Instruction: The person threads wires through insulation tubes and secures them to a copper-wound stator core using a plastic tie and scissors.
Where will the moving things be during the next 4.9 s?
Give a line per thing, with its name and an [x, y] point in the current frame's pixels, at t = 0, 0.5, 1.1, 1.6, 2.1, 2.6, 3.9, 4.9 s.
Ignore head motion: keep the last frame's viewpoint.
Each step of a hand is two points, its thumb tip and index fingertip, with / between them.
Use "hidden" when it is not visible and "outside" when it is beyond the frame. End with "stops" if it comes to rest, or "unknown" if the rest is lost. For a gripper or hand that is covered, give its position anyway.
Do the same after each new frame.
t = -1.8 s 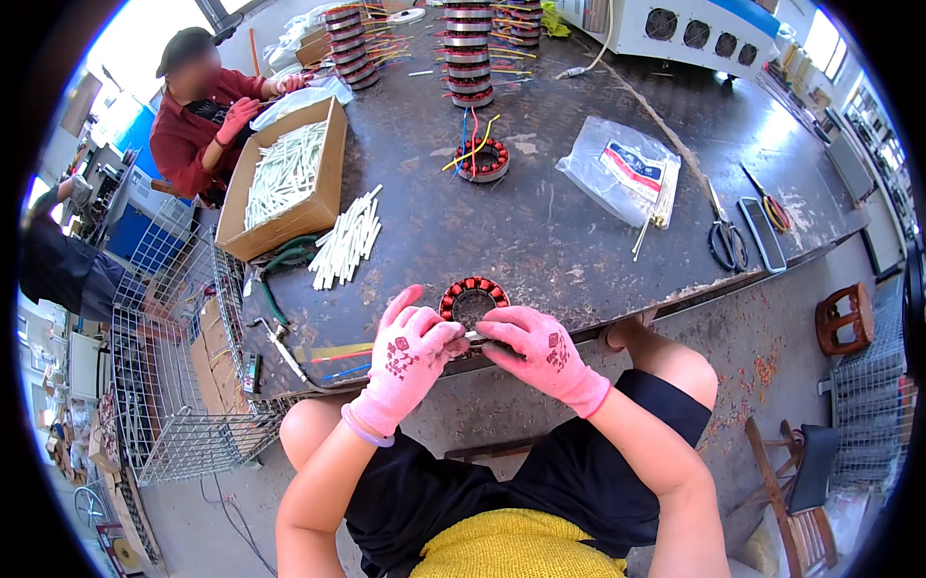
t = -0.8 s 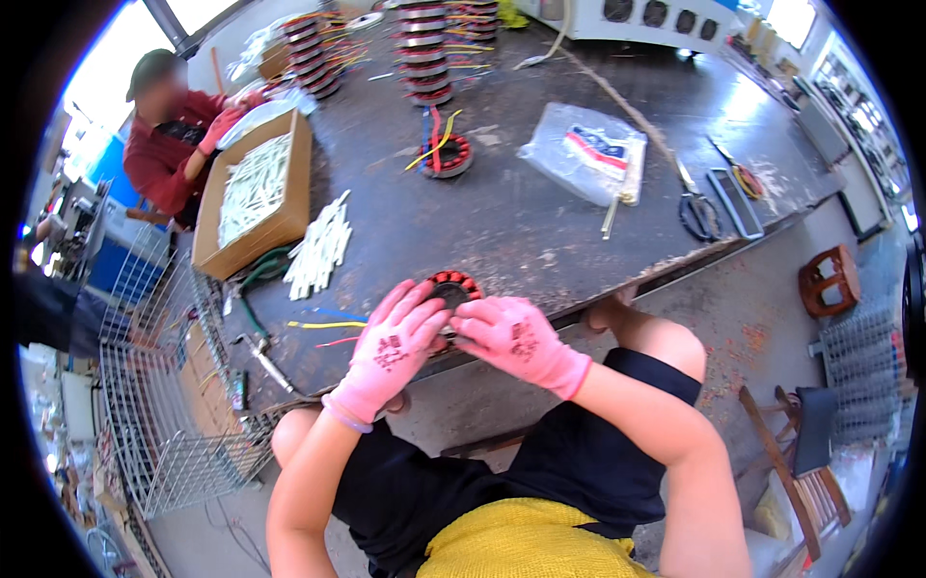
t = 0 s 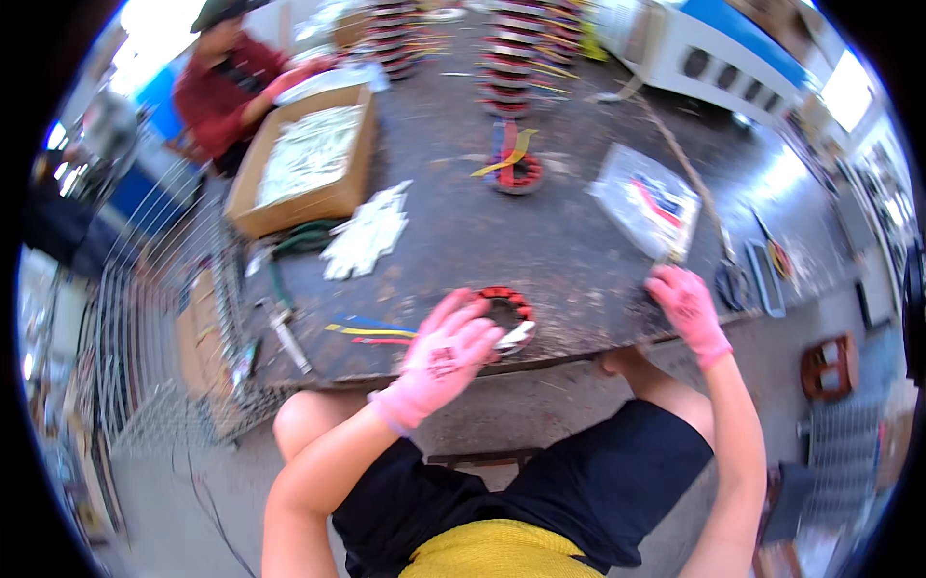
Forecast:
white plastic zip tie: [670, 260] [677, 327] [583, 393] [532, 407] [522, 407] [519, 387] [513, 351] [517, 348]
right hand: [658, 292]/[653, 284] [665, 364]/[664, 347] [574, 443]/[582, 425] [532, 465]/[526, 445] [520, 466]/[518, 446] [510, 436]/[507, 415] [511, 365]/[499, 359] [519, 362]/[509, 356]

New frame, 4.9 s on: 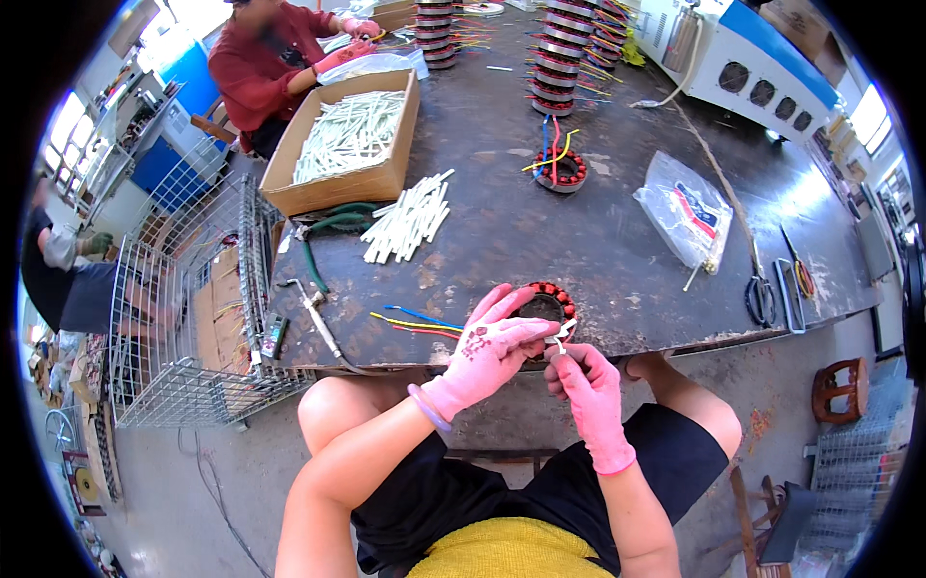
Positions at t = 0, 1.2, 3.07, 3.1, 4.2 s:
white plastic zip tie: [560, 345] [551, 351] [556, 353] [554, 354] [580, 351]
white plastic zip tie: [693, 276] [693, 276] [691, 273] [689, 274] [603, 394]
right hand: [558, 360]/[547, 353] [556, 348]/[558, 344] [689, 295]/[686, 284] [686, 298]/[684, 286] [610, 427]/[608, 424]

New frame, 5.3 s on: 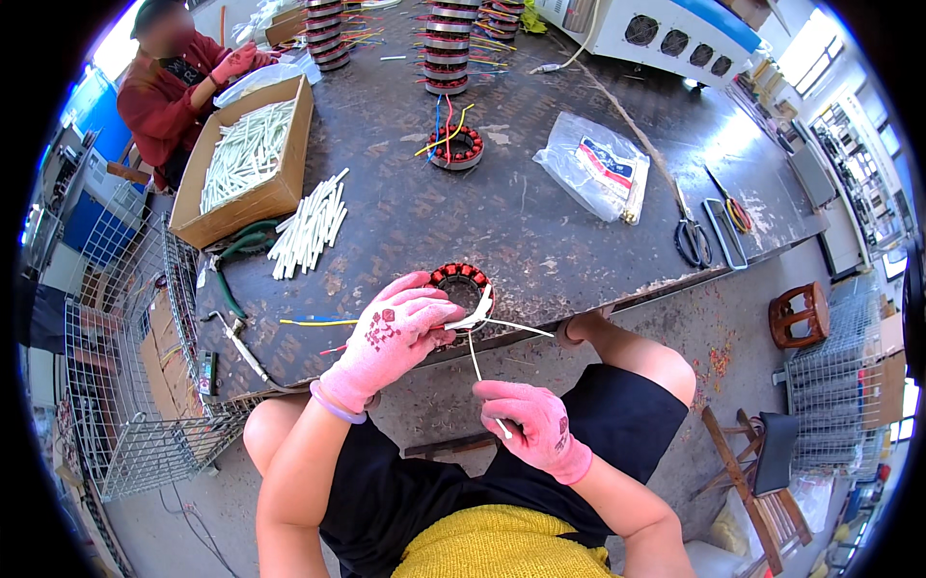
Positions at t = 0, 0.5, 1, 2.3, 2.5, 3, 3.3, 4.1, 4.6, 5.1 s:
white plastic zip tie: [517, 325] [517, 326] [516, 327] [515, 327] [513, 327] [514, 328] [514, 329] [506, 293] [501, 271] [510, 292]
white plastic zip tie: [480, 380] [479, 376] [478, 381] [466, 311] [469, 336] [470, 333] [470, 334] [472, 342] [475, 339] [483, 325]
left hand: [450, 337]/[458, 312] [455, 347]/[458, 313] [448, 334]/[450, 318] [451, 334]/[458, 307] [455, 337]/[467, 311] [456, 338]/[469, 315] [455, 339]/[470, 317] [468, 326]/[471, 311] stops
right hand: [493, 420]/[487, 411] [487, 417]/[484, 405] [486, 424]/[485, 411] [473, 356]/[466, 346] [479, 349]/[464, 353] [477, 345]/[464, 358] [476, 341]/[464, 354] [485, 315]/[484, 310] [487, 327]/[485, 308] [499, 324]/[499, 307]

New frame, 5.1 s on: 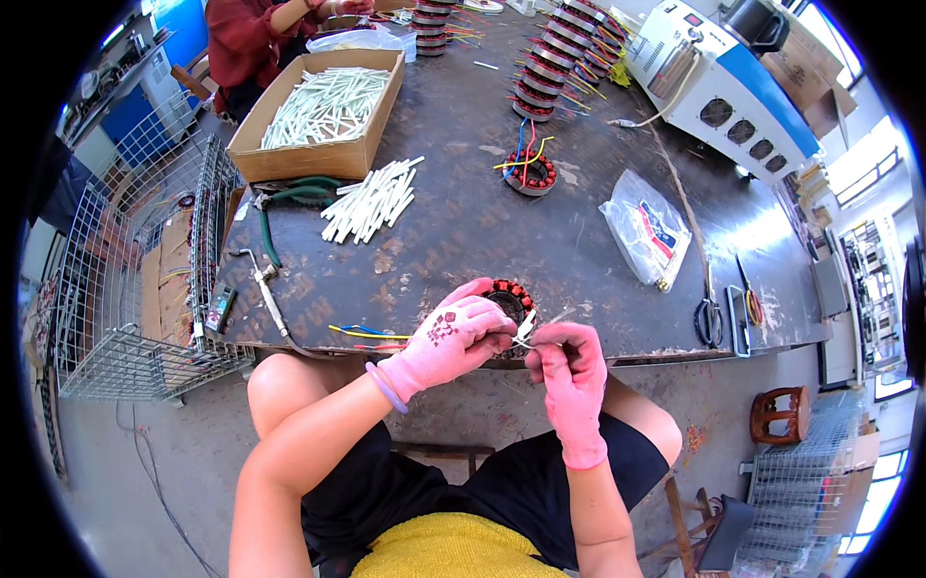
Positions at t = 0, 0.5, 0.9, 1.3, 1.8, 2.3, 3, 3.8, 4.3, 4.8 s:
white plastic zip tie: [551, 321] [541, 294] [526, 272] [510, 267] [519, 324] [519, 323] [514, 330] [510, 333] hidden hidden
white plastic zip tie: [524, 344] [534, 351] [511, 317] [516, 279] [517, 340] [516, 345] [510, 350] [501, 362] [488, 365] hidden
white plastic zip tie: hidden hidden hidden hidden [666, 276] [656, 291] [646, 342] [557, 377] [547, 385] [541, 389]
left hand: [502, 344]/[513, 328] [487, 351]/[506, 327] [498, 352]/[500, 334] [496, 352]/[500, 328] [481, 348]/[499, 327] [478, 346]/[501, 326] [473, 345]/[493, 328] [490, 362]/[497, 334] [481, 363]/[491, 333] unknown
right hand: [538, 347]/[543, 332] [510, 349]/[510, 339] [515, 317]/[515, 319] [520, 294]/[518, 291] [654, 296]/[659, 291] [650, 313]/[650, 299] [620, 365]/[627, 354] [589, 411]/[578, 395] [567, 439]/[560, 423] [558, 443]/[548, 423]

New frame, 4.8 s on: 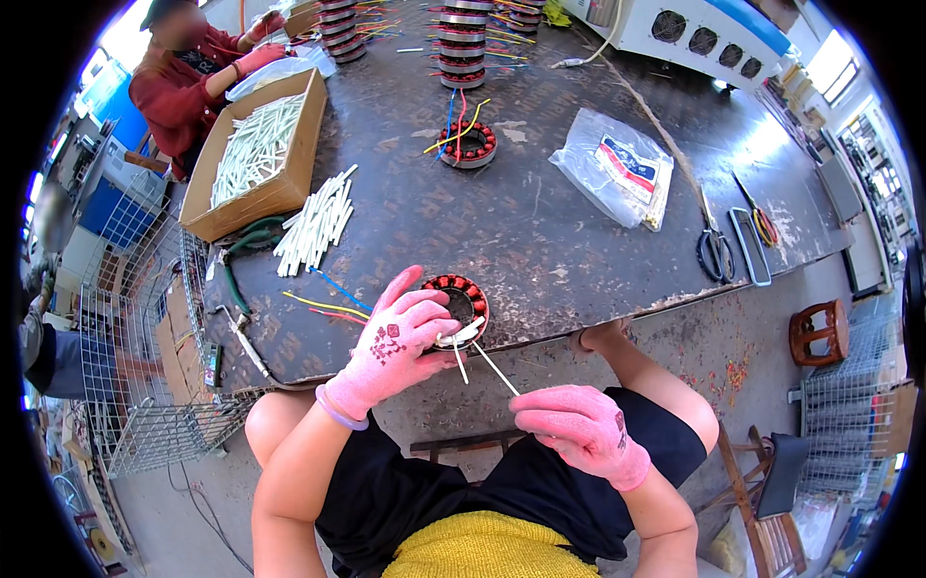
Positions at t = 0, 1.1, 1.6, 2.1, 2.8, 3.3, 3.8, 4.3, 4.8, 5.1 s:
white plastic zip tie: [506, 383] [511, 376] [508, 379] [492, 354] [480, 336] [481, 334] [522, 351] [550, 403] [556, 431] [583, 389]
right hand: [538, 438]/[520, 421] [527, 408]/[506, 389] [509, 401]/[491, 381] [494, 377]/[478, 360] [500, 338]/[481, 337] [502, 332]/[483, 343] [555, 360]/[546, 344] [595, 378]/[586, 367] [524, 447]/[510, 432] [571, 398]/[565, 393]

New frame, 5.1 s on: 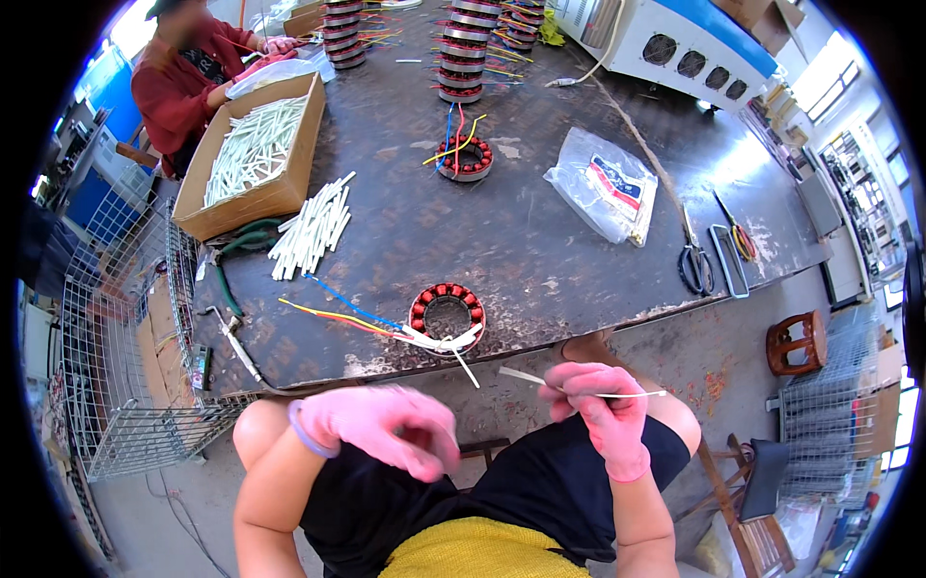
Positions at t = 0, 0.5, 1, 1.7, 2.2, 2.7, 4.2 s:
white plastic zip tie: [466, 368] [459, 368] [458, 370] [460, 363] [447, 365] [453, 365] hidden
white plastic zip tie: [579, 392] [513, 381] [474, 351] [470, 341] [467, 359] [467, 358] [472, 350]
left hand: [437, 472]/[442, 464] [447, 378]/[451, 330] [445, 363]/[445, 333] [448, 362]/[455, 325] [452, 359]/[469, 323] [458, 357]/[469, 324] [474, 352]/[476, 299]
right hand: [567, 401]/[562, 395] [507, 398]/[505, 384] [480, 371]/[480, 356] [491, 360]/[481, 349] [487, 345]/[478, 356] [484, 344]/[478, 359] [483, 333]/[471, 323]

